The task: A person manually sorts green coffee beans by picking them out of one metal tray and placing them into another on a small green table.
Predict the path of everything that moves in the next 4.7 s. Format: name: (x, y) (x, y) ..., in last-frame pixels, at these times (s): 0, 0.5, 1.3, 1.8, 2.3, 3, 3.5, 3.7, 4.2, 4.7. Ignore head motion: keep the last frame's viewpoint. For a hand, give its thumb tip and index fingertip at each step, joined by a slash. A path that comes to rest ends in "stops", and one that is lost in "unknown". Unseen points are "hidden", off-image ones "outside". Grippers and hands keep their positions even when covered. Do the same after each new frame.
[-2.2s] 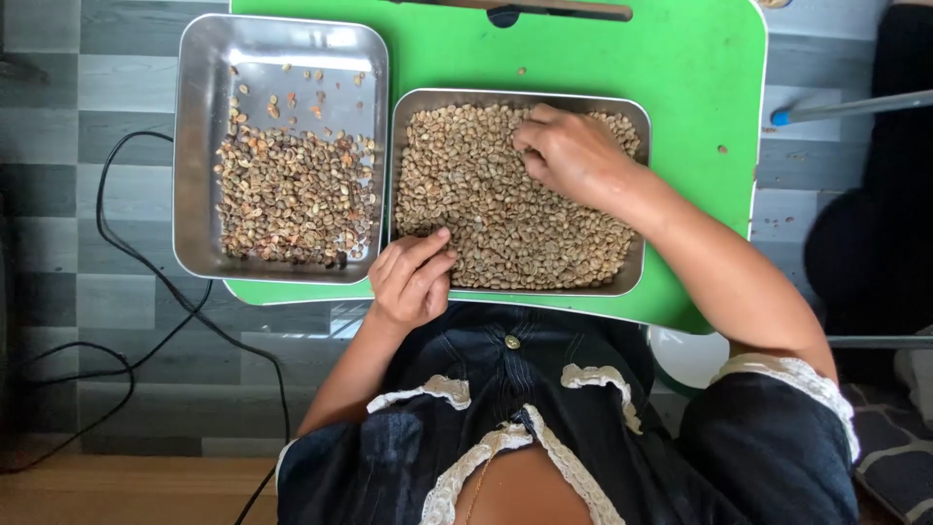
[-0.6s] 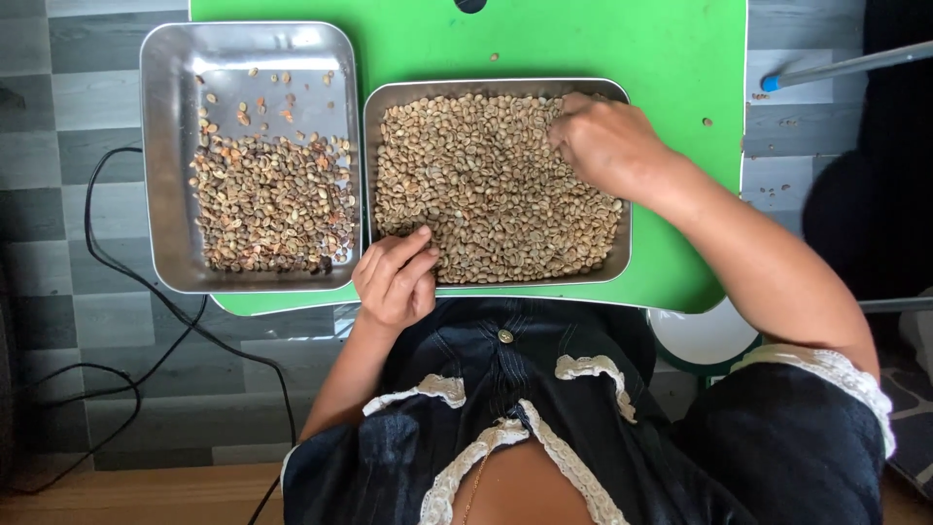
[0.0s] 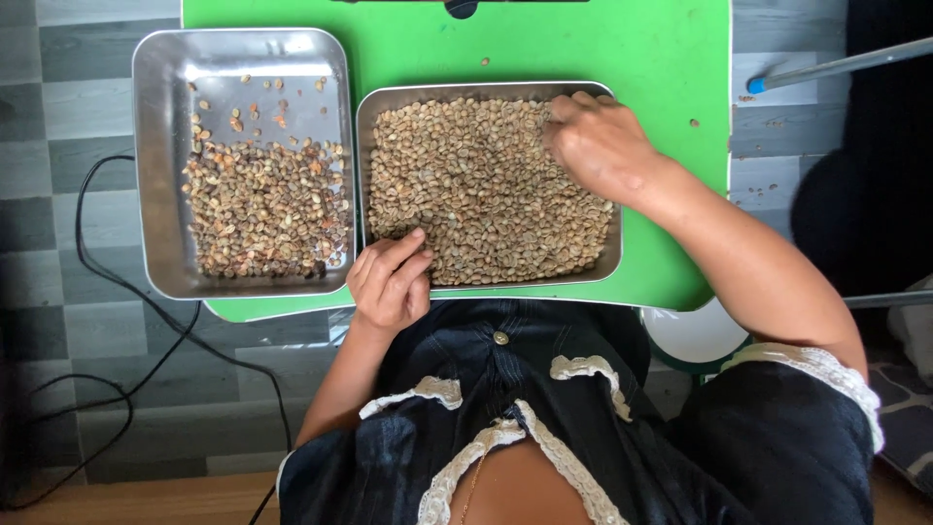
right hand: (568, 143)/(566, 142) (544, 124)/(544, 138) (344, 159)/(336, 149) (342, 159)/(335, 169) (608, 164)/(588, 155) (606, 203)/(582, 193) (504, 216)/(475, 173) (551, 180)/(508, 143) (584, 163)/(576, 158) (535, 179)/(526, 175)

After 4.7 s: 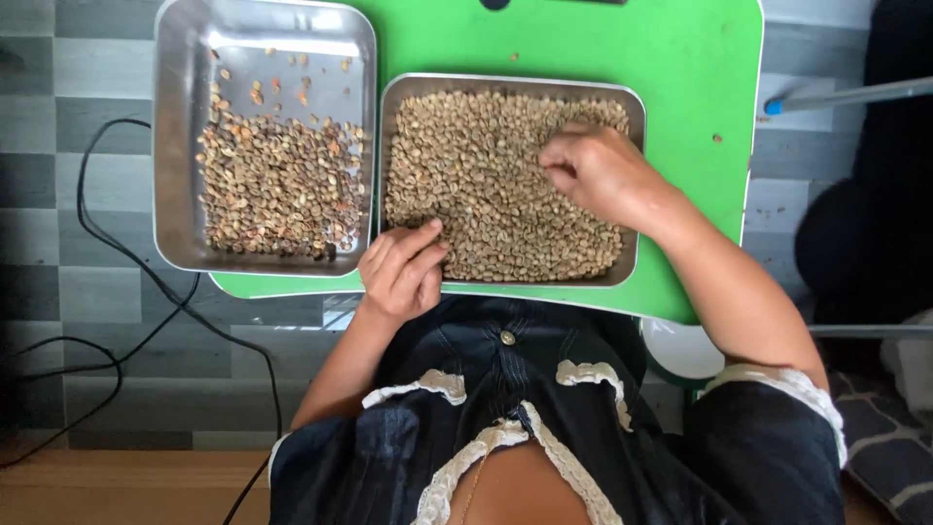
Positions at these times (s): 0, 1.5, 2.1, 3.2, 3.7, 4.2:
right hand: (555, 178)/(546, 174) (535, 211)/(509, 159) (633, 208)/(622, 183) (630, 188)/(618, 163) (575, 215)/(561, 193) (590, 202)/(574, 185)

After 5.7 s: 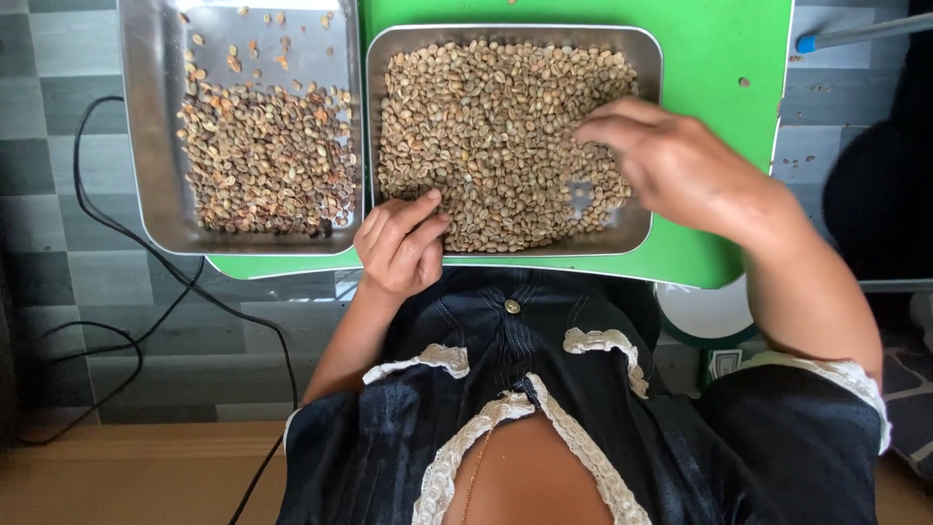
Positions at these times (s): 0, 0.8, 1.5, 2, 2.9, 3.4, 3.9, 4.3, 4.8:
right hand: (631, 151)/(578, 139) (623, 184)/(567, 152) (533, 213)/(507, 227) (597, 208)/(591, 218) (588, 211)/(606, 221) (576, 209)/(593, 217) (563, 179)/(570, 180) (247, 147)/(292, 165) (521, 170)/(484, 192)

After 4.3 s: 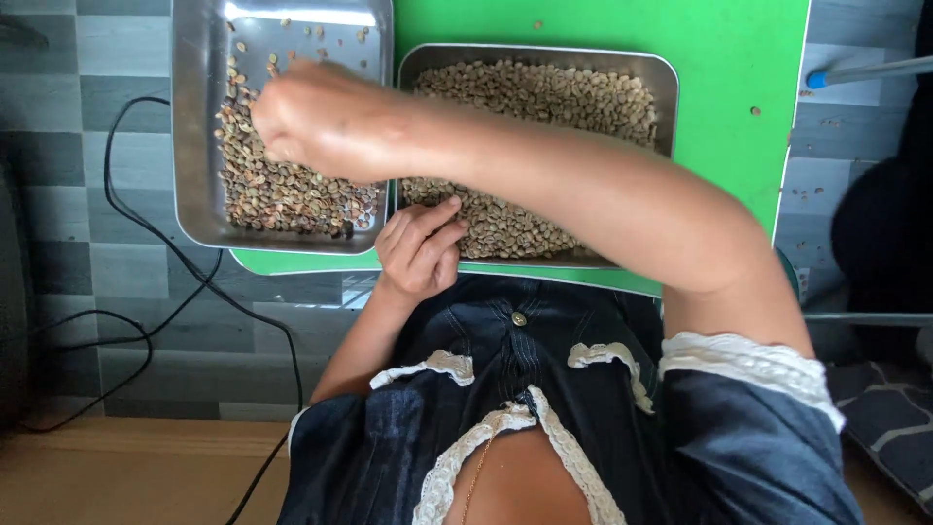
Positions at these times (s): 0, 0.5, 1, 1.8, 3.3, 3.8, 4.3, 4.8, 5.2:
left hand: (448, 226)/(460, 221) (441, 230)/(461, 229) (438, 234)/(460, 229) (441, 232)/(446, 232) (424, 202)/(424, 202) (286, 152)/(278, 164) (444, 220)/(448, 207) (436, 233)/(451, 221) (425, 242)/(410, 252)
right hand: (283, 142)/(326, 161) (541, 180)/(504, 199) (582, 182)/(569, 189) (601, 177)/(565, 167) (457, 223)/(431, 215) (547, 143)/(521, 115) (591, 207)/(571, 180) (524, 139)/(512, 137) (550, 159)/(539, 146)

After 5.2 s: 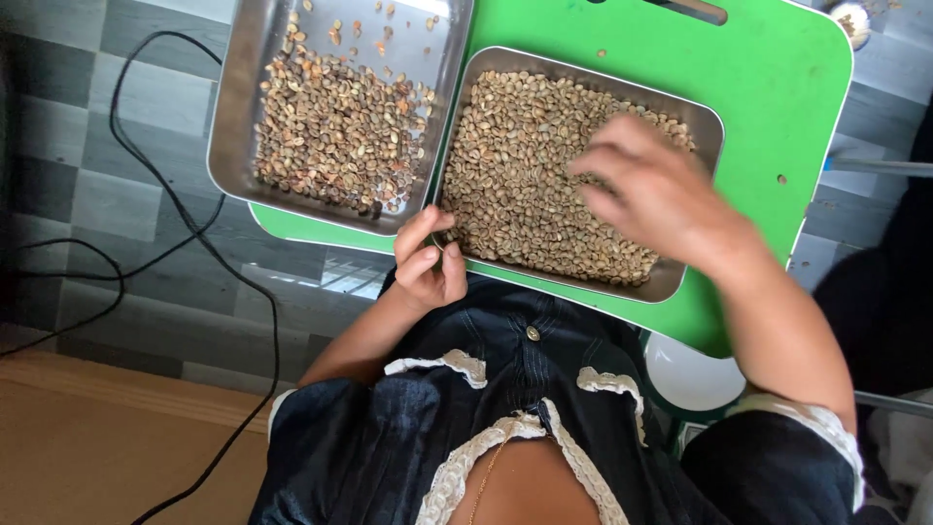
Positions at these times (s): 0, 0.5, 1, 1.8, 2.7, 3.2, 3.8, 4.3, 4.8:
left hand: (451, 246)/(438, 253) (442, 244)/(433, 258) (447, 240)/(437, 251) (455, 263)/(446, 261) (461, 262)/(453, 260) (461, 260)/(456, 256) (461, 256)/(472, 251) (468, 250)/(470, 251) (470, 251)/(470, 252)
right hand: (588, 187)/(579, 173) (595, 242)/(592, 235) (500, 205)/(478, 190) (572, 290)/(527, 270) (569, 188)/(580, 189) (566, 191)/(572, 193) (609, 179)/(608, 169) (660, 162)/(649, 135) (548, 155)/(529, 125)

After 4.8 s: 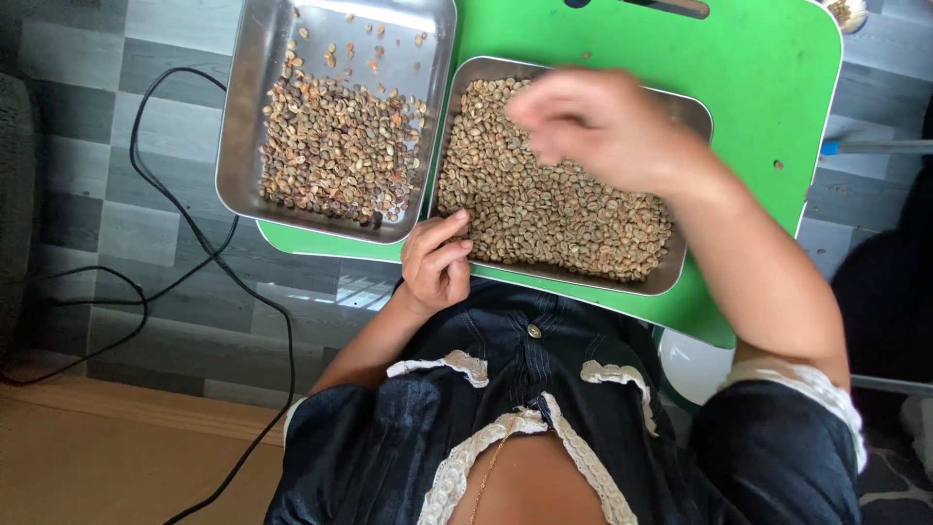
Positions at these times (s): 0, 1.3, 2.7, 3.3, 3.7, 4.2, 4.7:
left hand: (465, 244)/(465, 244) (524, 145)/(534, 154) (321, 142)/(323, 150) (483, 202)/(493, 214) (519, 186)/(524, 171) (381, 148)/(397, 124) (497, 158)/(528, 161)
right hand: (534, 142)/(514, 113) (647, 229)/(625, 206) (606, 247)/(598, 236) (529, 242)/(545, 238) (525, 196)/(515, 177) (577, 138)/(553, 105) (617, 190)/(586, 188)

